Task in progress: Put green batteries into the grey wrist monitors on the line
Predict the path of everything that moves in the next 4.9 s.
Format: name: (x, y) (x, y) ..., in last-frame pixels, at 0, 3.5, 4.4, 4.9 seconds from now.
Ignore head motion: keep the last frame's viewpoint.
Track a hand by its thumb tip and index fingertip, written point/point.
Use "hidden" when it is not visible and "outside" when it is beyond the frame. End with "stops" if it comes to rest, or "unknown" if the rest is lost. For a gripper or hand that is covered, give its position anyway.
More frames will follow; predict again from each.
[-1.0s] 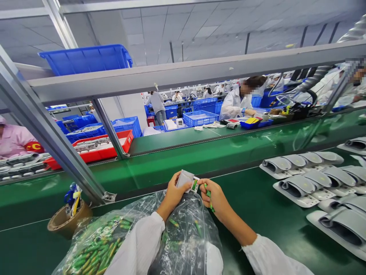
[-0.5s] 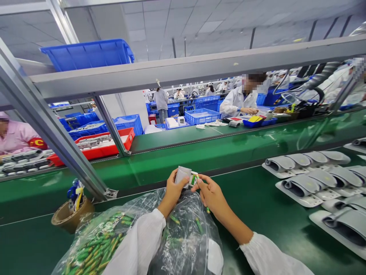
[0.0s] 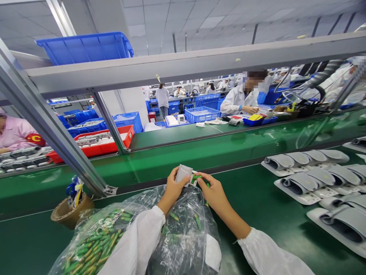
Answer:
grey wrist monitor: (343, 226) (343, 226) (343, 226) (333, 209)

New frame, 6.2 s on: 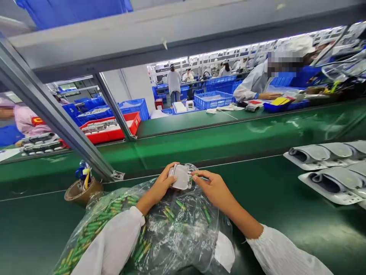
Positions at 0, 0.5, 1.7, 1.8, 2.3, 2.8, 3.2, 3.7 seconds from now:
grey wrist monitor: (182, 176) (179, 181) (180, 184) (180, 181) (174, 171) (171, 170) (174, 171) (175, 173)
left hand: (178, 174)/(178, 163) (182, 182)/(180, 169) (184, 187)/(179, 173) (180, 181)/(176, 170) (170, 166)/(170, 164) (164, 164)/(169, 164) (169, 166)/(170, 164) (170, 168)/(171, 164)
right hand: (192, 175)/(190, 174) (192, 182)/(190, 181) (190, 196)/(189, 198) (191, 190)/(190, 189) (200, 192)/(190, 178) (191, 192)/(189, 192) (193, 199)/(189, 200) (191, 190)/(191, 192)

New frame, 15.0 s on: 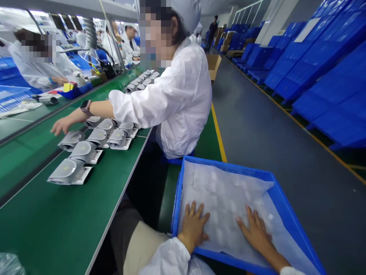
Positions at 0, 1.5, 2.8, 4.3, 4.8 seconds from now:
grey wrist monitor: (69, 172) (69, 172) (69, 172) (69, 172) (4, 214)
clear plastic bag of green batteries: (10, 265) (10, 265) outside hidden hidden
left hand: (209, 235)/(208, 212) outside unknown
right hand: (240, 216)/(248, 208) (57, 274)/(81, 247) outside unknown

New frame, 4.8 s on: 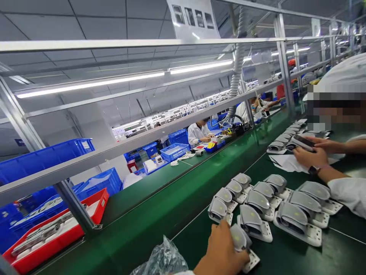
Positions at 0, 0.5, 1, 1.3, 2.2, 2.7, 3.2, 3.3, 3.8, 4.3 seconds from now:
grey wrist monitor: (208, 240) (173, 233) (172, 244) (173, 247) (173, 246) (173, 244) (173, 246) stops
green battery: hidden hidden (186, 232) (187, 243) (188, 244) (184, 246) (180, 248) (180, 251) (178, 248) (176, 245)
green battery: hidden hidden hidden hidden hidden hidden (184, 237) (184, 236) (183, 250) (181, 243)
left hand: (247, 256)/(232, 231) (172, 228)/(164, 226) (178, 245)/(169, 236) (178, 244)/(170, 235) (179, 244)/(169, 233) (179, 242)/(170, 233) (176, 240)/(169, 233) (175, 240)/(168, 233) (173, 239)/(167, 233) (170, 240)/(166, 235)

